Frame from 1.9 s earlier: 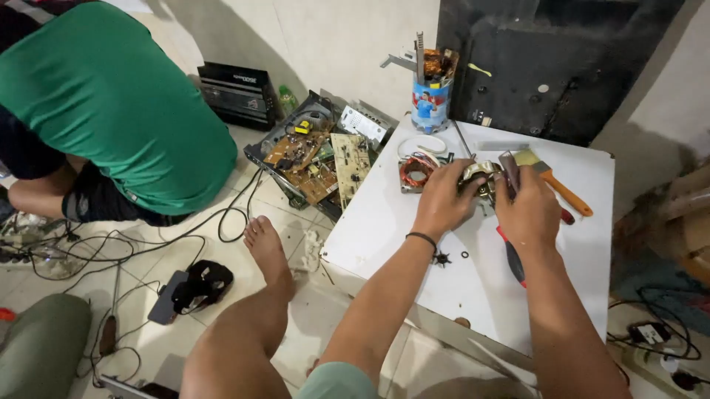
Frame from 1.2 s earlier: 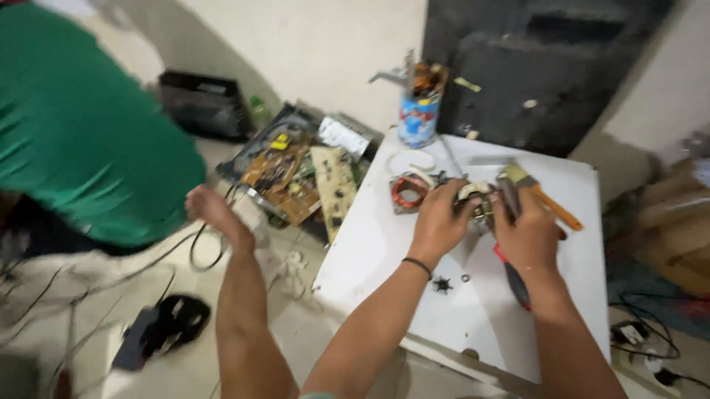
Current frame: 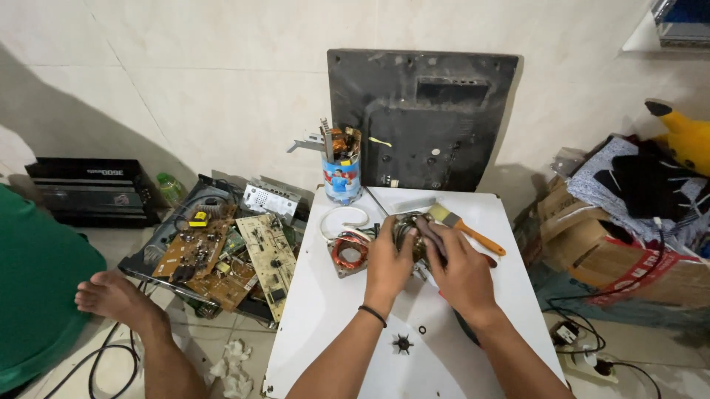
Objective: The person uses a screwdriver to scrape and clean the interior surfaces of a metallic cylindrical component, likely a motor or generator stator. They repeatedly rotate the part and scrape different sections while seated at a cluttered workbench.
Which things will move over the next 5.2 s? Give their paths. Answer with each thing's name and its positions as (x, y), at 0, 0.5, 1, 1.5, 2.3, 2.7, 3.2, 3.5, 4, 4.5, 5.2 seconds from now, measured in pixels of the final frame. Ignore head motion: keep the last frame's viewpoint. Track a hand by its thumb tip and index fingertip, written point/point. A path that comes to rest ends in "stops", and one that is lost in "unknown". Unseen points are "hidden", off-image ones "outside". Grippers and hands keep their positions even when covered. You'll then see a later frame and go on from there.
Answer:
brass-coloured motor end cover: (408, 231) (410, 231) (410, 235) (403, 234) (422, 247) (414, 251) stops
folded dark sandpaper: (429, 236) (432, 255) (431, 260) (438, 258) (458, 236) (456, 237) (449, 238) (443, 238) stops
left hand: (413, 231)/(404, 218) (411, 233)/(402, 219) (411, 238)/(401, 224) (403, 232)/(392, 218) (421, 246)/(415, 229) (413, 250)/(412, 224) (412, 252)/(416, 227) (416, 254)/(419, 230) (414, 254)/(419, 230) (412, 252)/(419, 227) (413, 247)/(418, 221)
right hand: (426, 240)/(431, 228) (424, 251)/(426, 251) (423, 262)/(424, 255) (426, 257)/(428, 251) (453, 236)/(458, 227) (449, 239)/(450, 231) (446, 245)/(441, 235) (456, 248)/(445, 234) (454, 243)/(440, 235) stops

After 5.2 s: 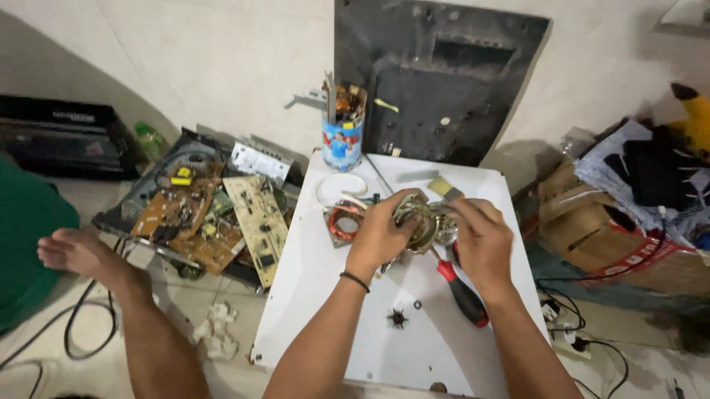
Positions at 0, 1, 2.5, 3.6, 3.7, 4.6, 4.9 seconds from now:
folded dark sandpaper: (447, 207) (468, 211) (459, 212) (446, 219) (453, 218) (451, 215) (458, 220)
left hand: (416, 217)/(422, 191) (418, 213)/(420, 189) (411, 216)/(409, 190) (419, 217)/(419, 192) (417, 217)/(420, 195) (407, 217)/(404, 192) (407, 218)/(409, 190)
right hand: (454, 213)/(448, 204) (467, 206)/(472, 200) (460, 209)/(470, 205) (441, 214)/(450, 211) (451, 210)/(456, 212) (454, 211)/(463, 209) (452, 218)/(459, 210)

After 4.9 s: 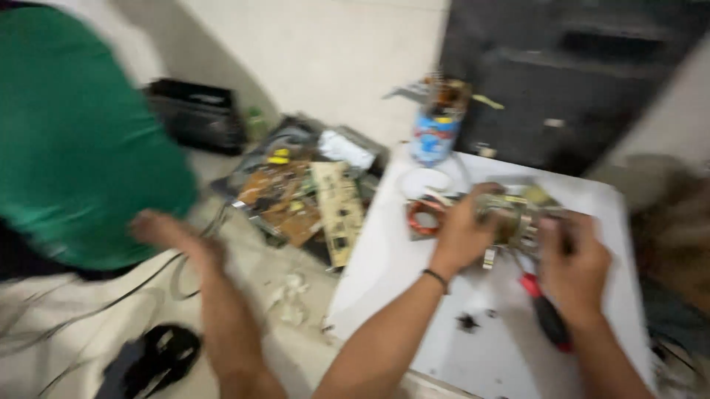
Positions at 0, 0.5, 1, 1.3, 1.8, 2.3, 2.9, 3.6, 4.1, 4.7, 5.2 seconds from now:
brass-coloured motor end cover: (500, 219) (507, 220) (508, 221) (507, 221) (505, 217) (503, 218) (513, 221) (601, 214) (608, 214) (540, 218) (532, 223)
silver perforated motor end cover: (548, 233) (548, 233) (548, 233) (548, 233) (548, 233) (548, 233) (548, 233) (548, 233) (552, 226) (506, 183) (494, 193)
folded dark sandpaper: (554, 231) (547, 226) (539, 230) (545, 227) (552, 225) (552, 230) (588, 237) (644, 227) (651, 231) (577, 222) (564, 210)
left hand: (493, 219)/(500, 191) (509, 219)/(514, 191) (510, 212)/(517, 189) (509, 214)/(516, 190) (506, 211)/(509, 186) (509, 216)/(510, 189) (521, 221)/(524, 194) (490, 196)/(496, 181) (540, 249)/(541, 201) (481, 167)/(482, 170) (489, 175)/(496, 166)
right hand: (546, 227)/(556, 221) (546, 220)/(551, 227) (542, 224)/(549, 229) (546, 219)/(549, 229) (546, 219)/(548, 227) (547, 221)/(541, 231) (616, 215)/(597, 219) (610, 206)/(610, 223) (625, 208)/(620, 220) (550, 217)/(560, 226) (570, 209)/(563, 195)

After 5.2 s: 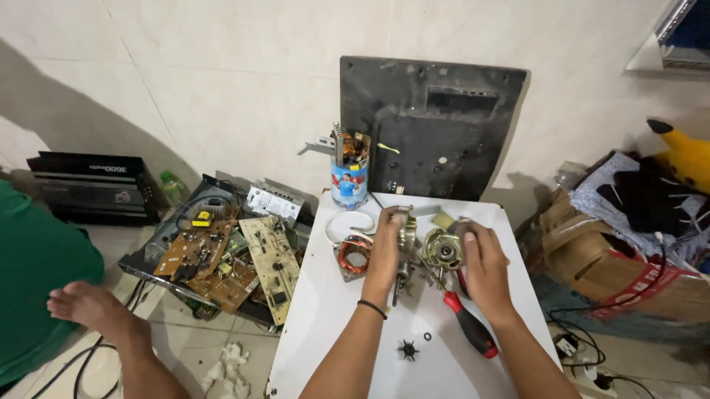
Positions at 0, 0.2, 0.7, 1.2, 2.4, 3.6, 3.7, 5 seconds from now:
silver perforated motor end cover: (405, 232) (409, 231) (414, 253) (415, 261) (423, 280) (416, 247) (416, 246) (425, 257)
folded dark sandpaper: (466, 235) (447, 244) (442, 251) (443, 254) (449, 257) (453, 255) stops
left hand: (401, 215)/(407, 207) (415, 223)/(408, 209) (409, 223)/(411, 235) (409, 227)/(415, 235) (425, 249)/(430, 259) (414, 228)/(414, 232) (418, 230)/(413, 233) (411, 231)/(418, 243)
right hand: (469, 234)/(463, 223) (449, 246)/(447, 237) (440, 246)/(444, 244) (438, 253)/(440, 254) (443, 249)/(447, 258) (459, 246)/(457, 244) (457, 245)/(457, 245) (448, 248)/(456, 254)

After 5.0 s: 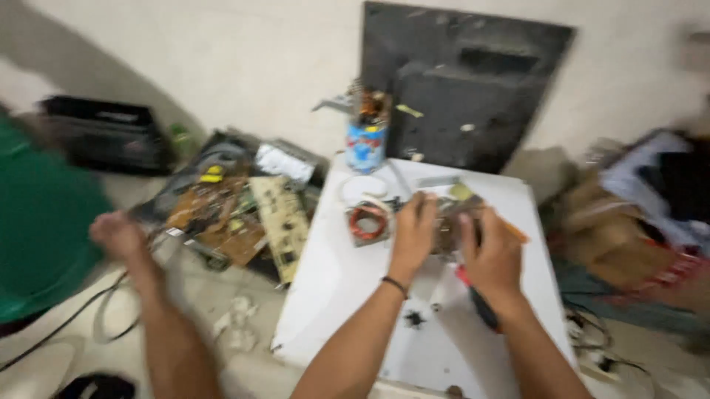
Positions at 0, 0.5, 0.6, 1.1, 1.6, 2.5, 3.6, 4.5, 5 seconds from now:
silver perforated motor end cover: (443, 225) hidden hidden hidden (431, 201) (440, 216) (442, 222) stops
left hand: (428, 198)/(434, 210) (280, 215)/(265, 201) (222, 220)/(202, 207) (182, 223)/(171, 219) (404, 192)/(400, 186) (413, 193)/(419, 189) (423, 194)/(432, 197) (417, 196)/(433, 205) (417, 197)/(433, 209)
right hand: (466, 217)/(474, 224) (283, 166)/(271, 167) (254, 168)/(242, 171) (423, 201)/(431, 196) (479, 205)/(485, 207) (461, 209)/(471, 205) (457, 216)/(455, 208) (456, 213)/(458, 207) (468, 207)/(468, 205)

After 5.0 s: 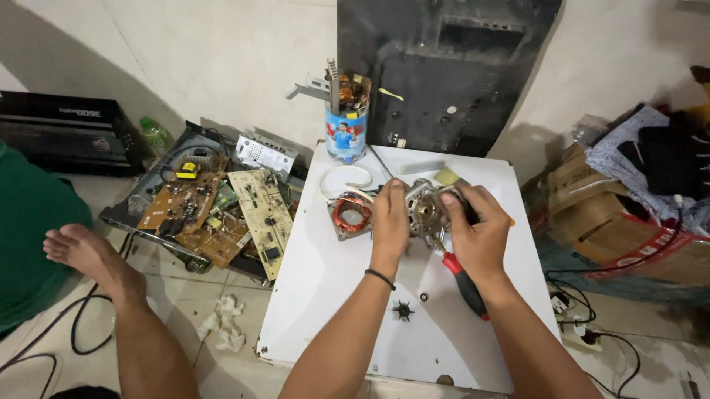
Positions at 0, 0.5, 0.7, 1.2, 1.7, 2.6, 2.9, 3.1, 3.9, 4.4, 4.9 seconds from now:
silver perforated motor end cover: (425, 209) (422, 211) (424, 214) (423, 212) (423, 212) (420, 199) (418, 196) (417, 195) (420, 195) (411, 188) (411, 190)
folded dark sandpaper: (453, 203) (442, 210) (442, 211) (443, 211) (442, 210) (461, 203) (455, 206) (467, 199) (445, 200) (432, 214) (439, 219)
left hand: (396, 185)/(413, 197) (396, 186)/(413, 193) (397, 185)/(413, 193) (395, 184)/(412, 198) (394, 185)/(413, 198) (416, 192)/(406, 187) (415, 190)/(407, 186) (430, 192)/(410, 187) (399, 178)/(404, 187) (389, 177)/(398, 186) (397, 181)/(398, 183)
right hand: (448, 194)/(447, 192) (431, 203)/(437, 195) (431, 203)/(436, 197) (433, 202)/(436, 198) (433, 203)/(436, 196) (453, 192)/(457, 189) (448, 196)/(452, 195) (465, 189)/(464, 193) (444, 196)/(450, 194) (422, 213)/(433, 206) (425, 213)/(430, 209)

